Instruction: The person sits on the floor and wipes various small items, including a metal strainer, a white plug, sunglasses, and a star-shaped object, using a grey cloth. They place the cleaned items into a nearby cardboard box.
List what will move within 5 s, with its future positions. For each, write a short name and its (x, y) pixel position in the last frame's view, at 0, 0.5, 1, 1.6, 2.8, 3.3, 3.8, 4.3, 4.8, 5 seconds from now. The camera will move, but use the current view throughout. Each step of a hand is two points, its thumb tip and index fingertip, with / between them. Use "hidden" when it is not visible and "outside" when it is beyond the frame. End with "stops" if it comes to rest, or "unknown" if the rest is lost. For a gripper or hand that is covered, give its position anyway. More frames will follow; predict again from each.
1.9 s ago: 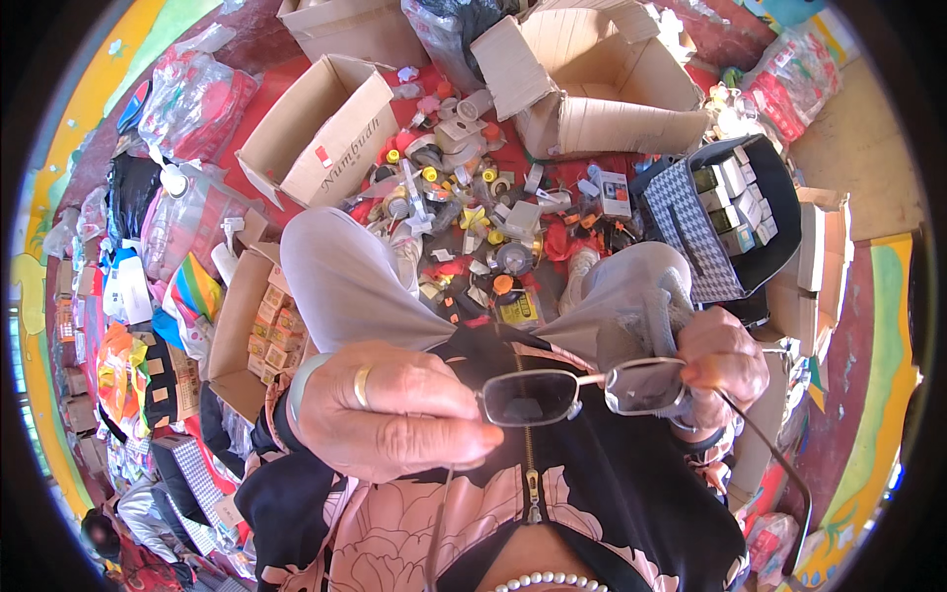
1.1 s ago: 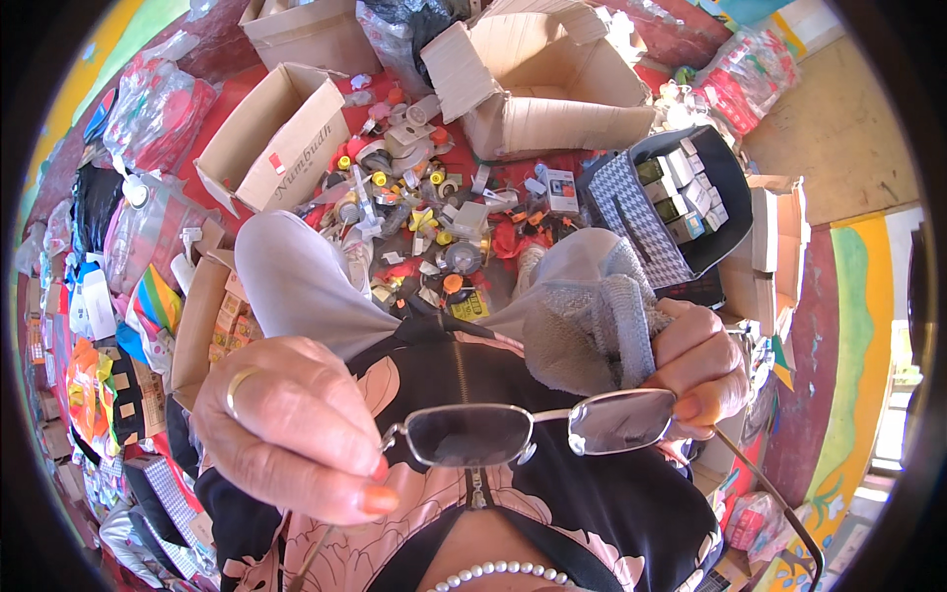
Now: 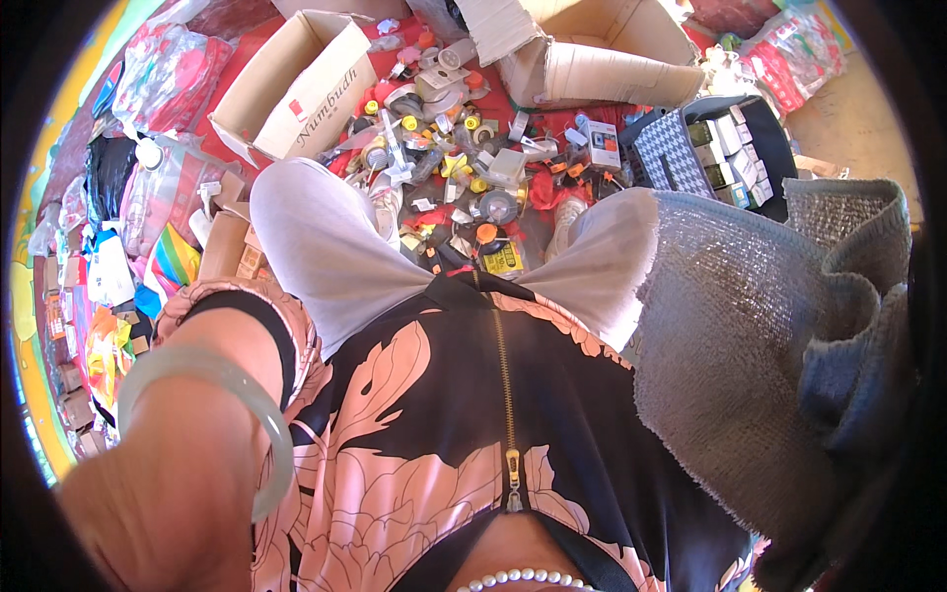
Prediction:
grey cloth: (769, 355) (757, 333) (737, 273) (650, 133) (586, 128) (624, 92) (488, 104) (533, 117) (488, 154) (541, 113)
yellow star-shaped plug-in light: (456, 166) (456, 166) (456, 166) (456, 166) (467, 169) (467, 73) (456, 126) (503, 175) (497, 172) (494, 170)
right hand: (750, 432)/(763, 398) (762, 370)/(770, 316) (758, 295)/(751, 217) (721, 113)/(693, 75) (618, 81)/(597, 77) (670, 69)/(641, 54) (512, 132)/(512, 86) (536, 120)/(538, 107) (496, 188)/(488, 150) (542, 122)/(544, 100)

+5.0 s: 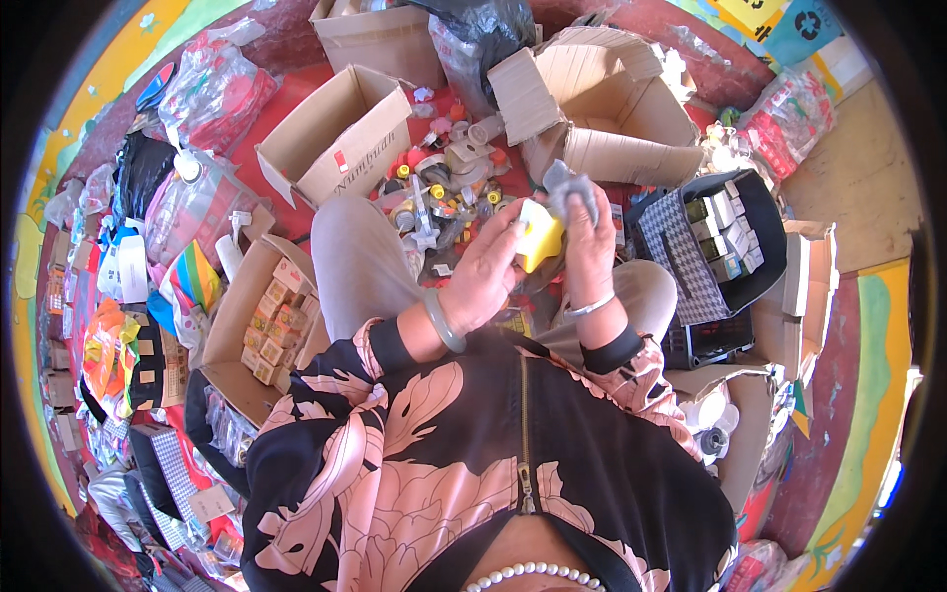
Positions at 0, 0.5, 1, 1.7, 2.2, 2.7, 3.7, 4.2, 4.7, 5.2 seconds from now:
grey cloth: (570, 194) (562, 244) (544, 265) (546, 263) (543, 261) (533, 273) (615, 187) (635, 198) (627, 199) (612, 194)
yellow star-shaped plug-in light: (537, 237) (529, 258) (523, 258) (515, 272) (515, 271) (509, 294) (473, 223) (473, 226) (474, 229) (463, 226)
left hand: (520, 232)/(527, 199) (531, 281)/(520, 206) (524, 292)/(517, 229) (502, 293)/(511, 255) (498, 280)/(514, 230) (522, 317)/(516, 245) (478, 207)/(475, 211) (497, 245)/(503, 241) (481, 211)/(479, 200) (465, 204)/(465, 206)
right hand: (570, 201)/(572, 183) (567, 236)/(555, 202) (537, 280)/(541, 230) (566, 238)/(539, 238) (538, 251)/(534, 231) (521, 273)/(521, 259) (638, 163)/(628, 158) (654, 177)/(645, 173) (649, 174)/(639, 170) (633, 170)/(625, 166)

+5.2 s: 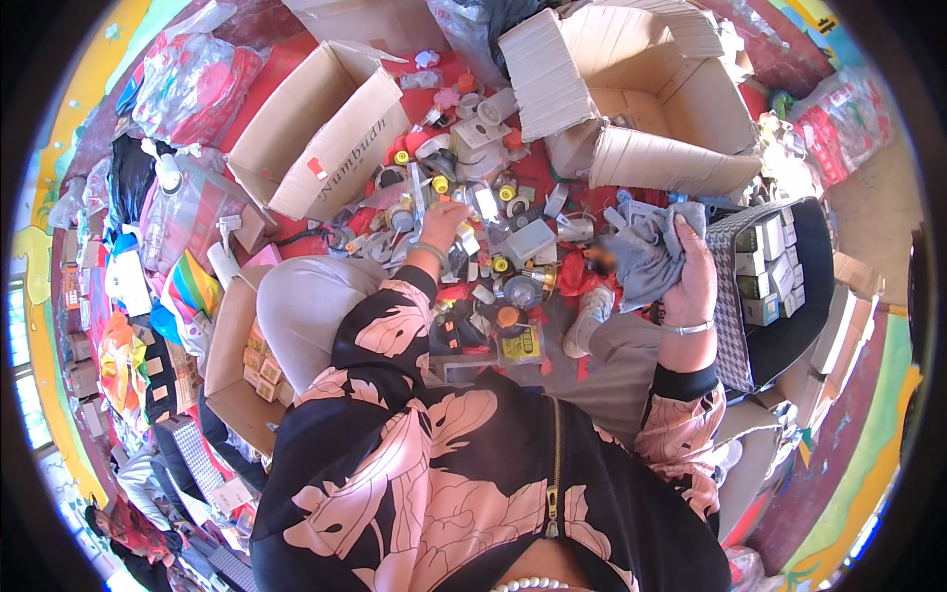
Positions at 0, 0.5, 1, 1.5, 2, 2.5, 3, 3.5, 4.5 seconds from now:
grey cloth: (648, 249) (607, 275) (591, 280) (587, 270) (559, 284) (439, 367) (545, 249) (396, 434) (394, 376)
yellow star-shaped plug-in light: (466, 235) (496, 225) (509, 252) (503, 221) hidden hidden hidden hidden hidden
clear plastic package with white label: (487, 210) (534, 213) (572, 222) (574, 209) (520, 223) (488, 276) (486, 334) (468, 340) (380, 285)
left hand: (469, 210)/(469, 211) (506, 192)/(508, 190) (536, 204)/(541, 206) (520, 188)/(517, 169) (504, 215)/(527, 213) (465, 324)/(490, 292) (444, 357)/(479, 327) (407, 376)/(443, 348) (379, 299)/(408, 289)
right hand: (682, 220)/(672, 211) (607, 236)/(596, 230) (592, 239)/(582, 224) (597, 215)/(590, 208) (582, 222)/(570, 220) (445, 371)/(436, 334) (554, 222)/(533, 211) (418, 436)/(392, 418) (443, 387)/(370, 377)

